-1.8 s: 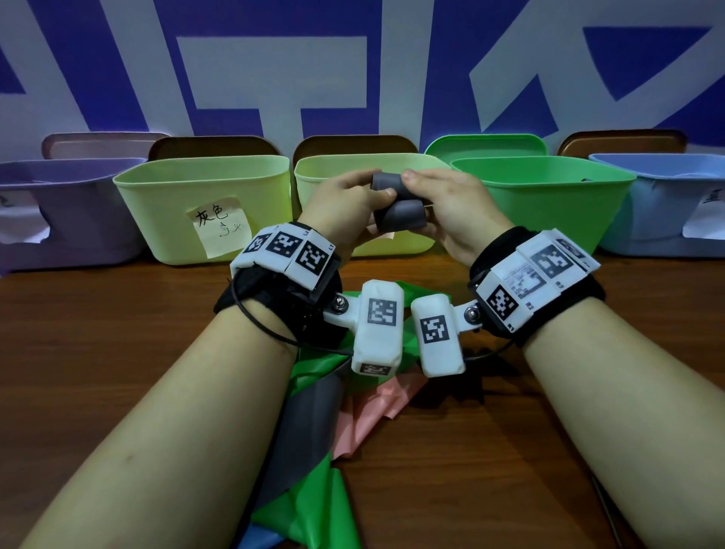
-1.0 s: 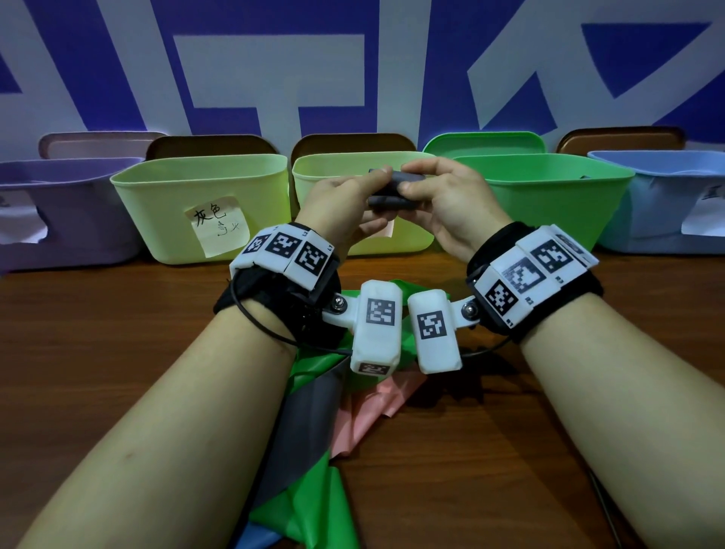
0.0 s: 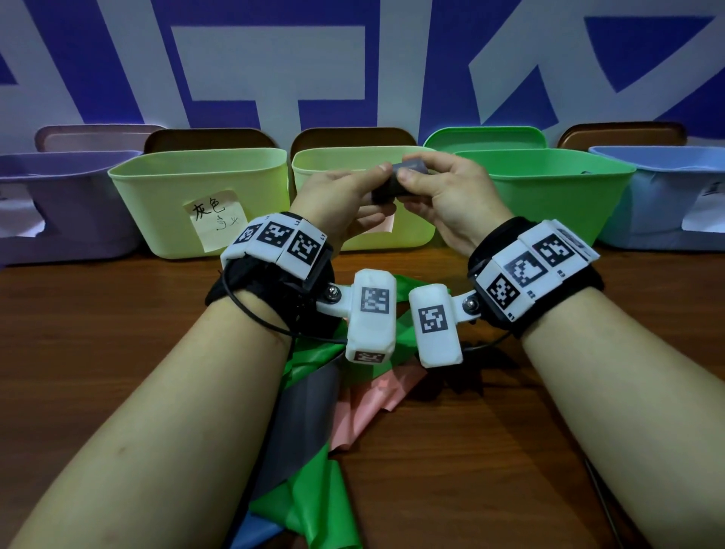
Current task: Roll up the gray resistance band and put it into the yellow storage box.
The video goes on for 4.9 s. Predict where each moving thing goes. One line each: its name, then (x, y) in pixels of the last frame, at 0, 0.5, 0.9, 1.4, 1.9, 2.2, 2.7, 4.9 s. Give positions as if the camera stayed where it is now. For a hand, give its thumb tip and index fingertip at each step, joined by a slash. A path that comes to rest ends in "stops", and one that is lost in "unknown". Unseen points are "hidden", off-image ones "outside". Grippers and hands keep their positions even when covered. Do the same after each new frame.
gray resistance band: (397, 181) (400, 163) (411, 3) hidden outside (264, 84) (192, 14) (207, 195)
left hand: (386, 164)/(381, 179) (392, 159)/(393, 175) (382, 18)/(401, 31) unknown
right hand: (398, 175)/(398, 157) (400, 165)/(405, 139) (403, 16)/outside unknown

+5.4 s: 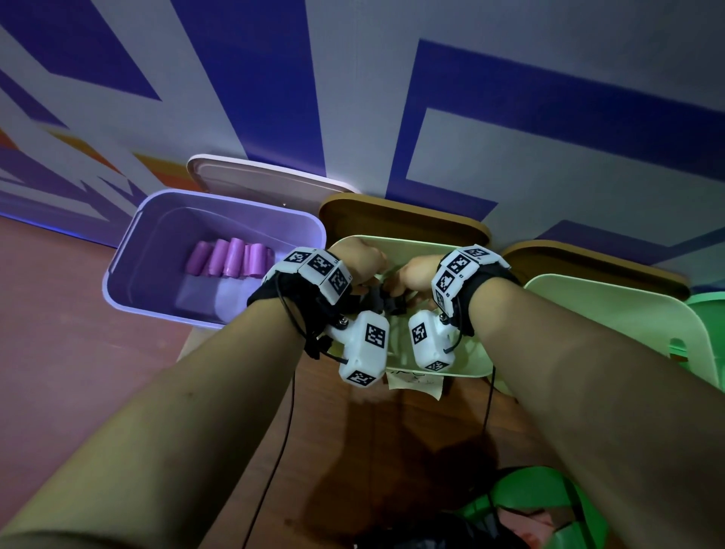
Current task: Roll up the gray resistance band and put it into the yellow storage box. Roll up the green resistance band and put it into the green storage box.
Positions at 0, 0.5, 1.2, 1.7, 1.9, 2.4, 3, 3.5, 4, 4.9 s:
green resistance band: (538, 490) (538, 490) (538, 490) (538, 490) (538, 490) (538, 490) (535, 484) (611, 543) outside outside
left hand: (383, 266)/(385, 269) (381, 263)/(386, 267) (499, 317)/(503, 319) (567, 450)/(566, 458) (558, 486)/(551, 476) outside outside outside outside outside

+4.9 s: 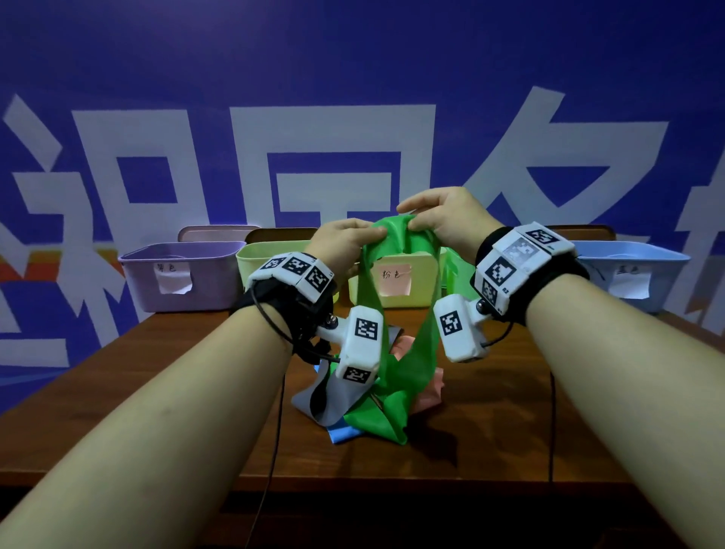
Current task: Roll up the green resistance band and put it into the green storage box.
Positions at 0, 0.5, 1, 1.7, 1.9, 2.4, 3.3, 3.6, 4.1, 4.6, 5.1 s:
green resistance band: (399, 243) (417, 279) (417, 298) (415, 303) (410, 299) (400, 259) (426, 239) (416, 242) (410, 253) (406, 241) (435, 263)
left hand: (385, 230)/(382, 233) (388, 239)/(383, 243) (398, 253)/(399, 242) (396, 234)/(399, 234) (396, 221)/(398, 227) (399, 157)/(401, 167) (402, 319)/(400, 306) (385, 282)/(378, 284) (367, 289)/(359, 311) (381, 211)/(369, 211) (427, 124)/(432, 138)
right hand: (411, 227)/(396, 213) (414, 235)/(407, 232) (418, 232)/(411, 229) (425, 232)/(415, 230) (410, 220)/(404, 228) (415, 171)/(416, 171) (468, 182)/(467, 178) (458, 193)/(455, 187) (454, 189)/(453, 187) (433, 159)/(429, 162) (453, 131)/(451, 134)

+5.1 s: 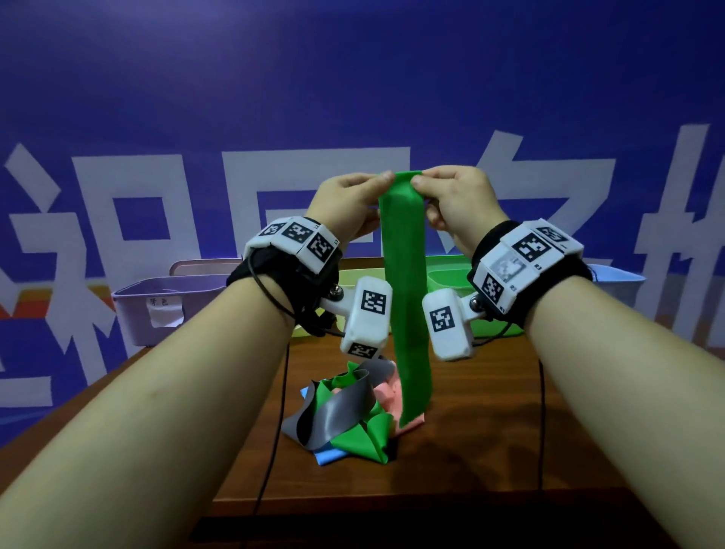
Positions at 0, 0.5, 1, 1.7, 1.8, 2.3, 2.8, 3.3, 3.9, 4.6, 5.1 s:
green resistance band: (407, 292) (406, 364) (397, 389) (391, 388) (390, 388) (392, 388) (391, 383) (392, 381) (390, 369) (389, 361) (388, 349)
left hand: (391, 177)/(396, 188) (394, 272)/(397, 280) (381, 296)/(385, 300) (377, 292)/(378, 296) (377, 293)/(378, 295) (375, 300)/(379, 294) (375, 295)/(377, 293) stops
right hand: (414, 181)/(412, 184) (401, 269)/(401, 277) (388, 296)/(388, 300) (381, 291)/(380, 298) (379, 292)/(378, 298) (381, 296)/(378, 294) (381, 292)/(379, 291) (381, 295)/(380, 293) (382, 294)/(380, 291) (381, 292)/(379, 294) (385, 299)/(383, 290)

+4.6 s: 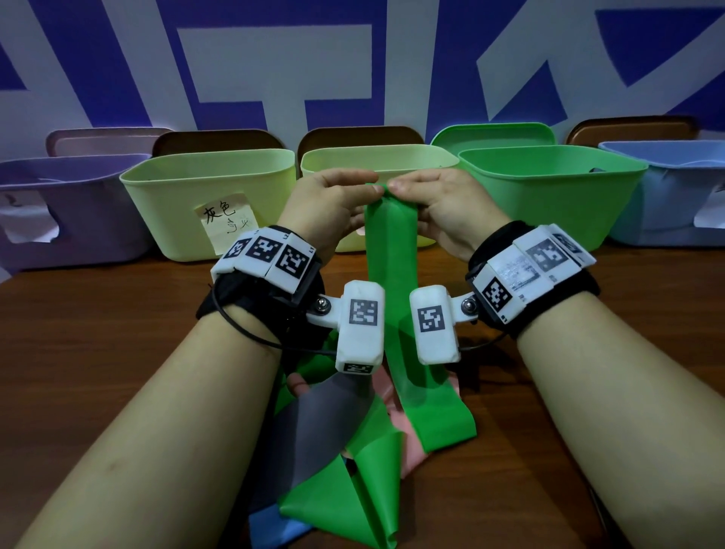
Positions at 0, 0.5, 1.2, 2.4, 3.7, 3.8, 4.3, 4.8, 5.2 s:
green resistance band: (398, 311) (398, 291) (395, 262) (386, 228) (384, 209) (384, 210) (386, 202) (386, 199) (386, 194)
left hand: (381, 190)/(381, 178) (379, 188)/(383, 187) (378, 195)/(381, 178) (372, 191)/(377, 174) (378, 180)/(380, 183) (375, 187)/(375, 177) (375, 205)/(380, 188) (372, 188)/(372, 186) (377, 186)/(377, 186)
right hand: (387, 185)/(383, 188) (393, 199)/(391, 180) (387, 178)/(379, 181) (391, 170)/(384, 169) (387, 185)/(390, 172) (386, 180)/(389, 171) (388, 195)/(390, 179) (386, 181)/(386, 182) (389, 192)/(383, 179)

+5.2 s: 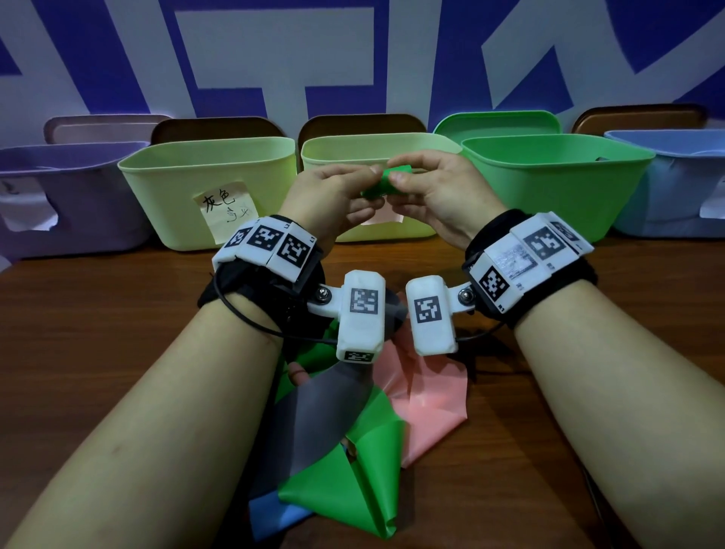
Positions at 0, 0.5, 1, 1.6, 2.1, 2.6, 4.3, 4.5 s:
green resistance band: (387, 181) (394, 163) (416, 4) outside (397, 44) (506, 7) (494, 203) (493, 204)
left hand: (379, 174)/(378, 173) (389, 181)/(381, 175) (408, 53)/(428, 58) outside (380, 48)/(379, 48) outside (448, 123)/(451, 118) (445, 122)/(449, 120)
right hand: (390, 179)/(384, 166) (399, 175)/(398, 150) (419, 33)/outside outside (388, 37)/(390, 47) outside/(503, 15) (504, 198)/(495, 207) (503, 195)/(493, 208)

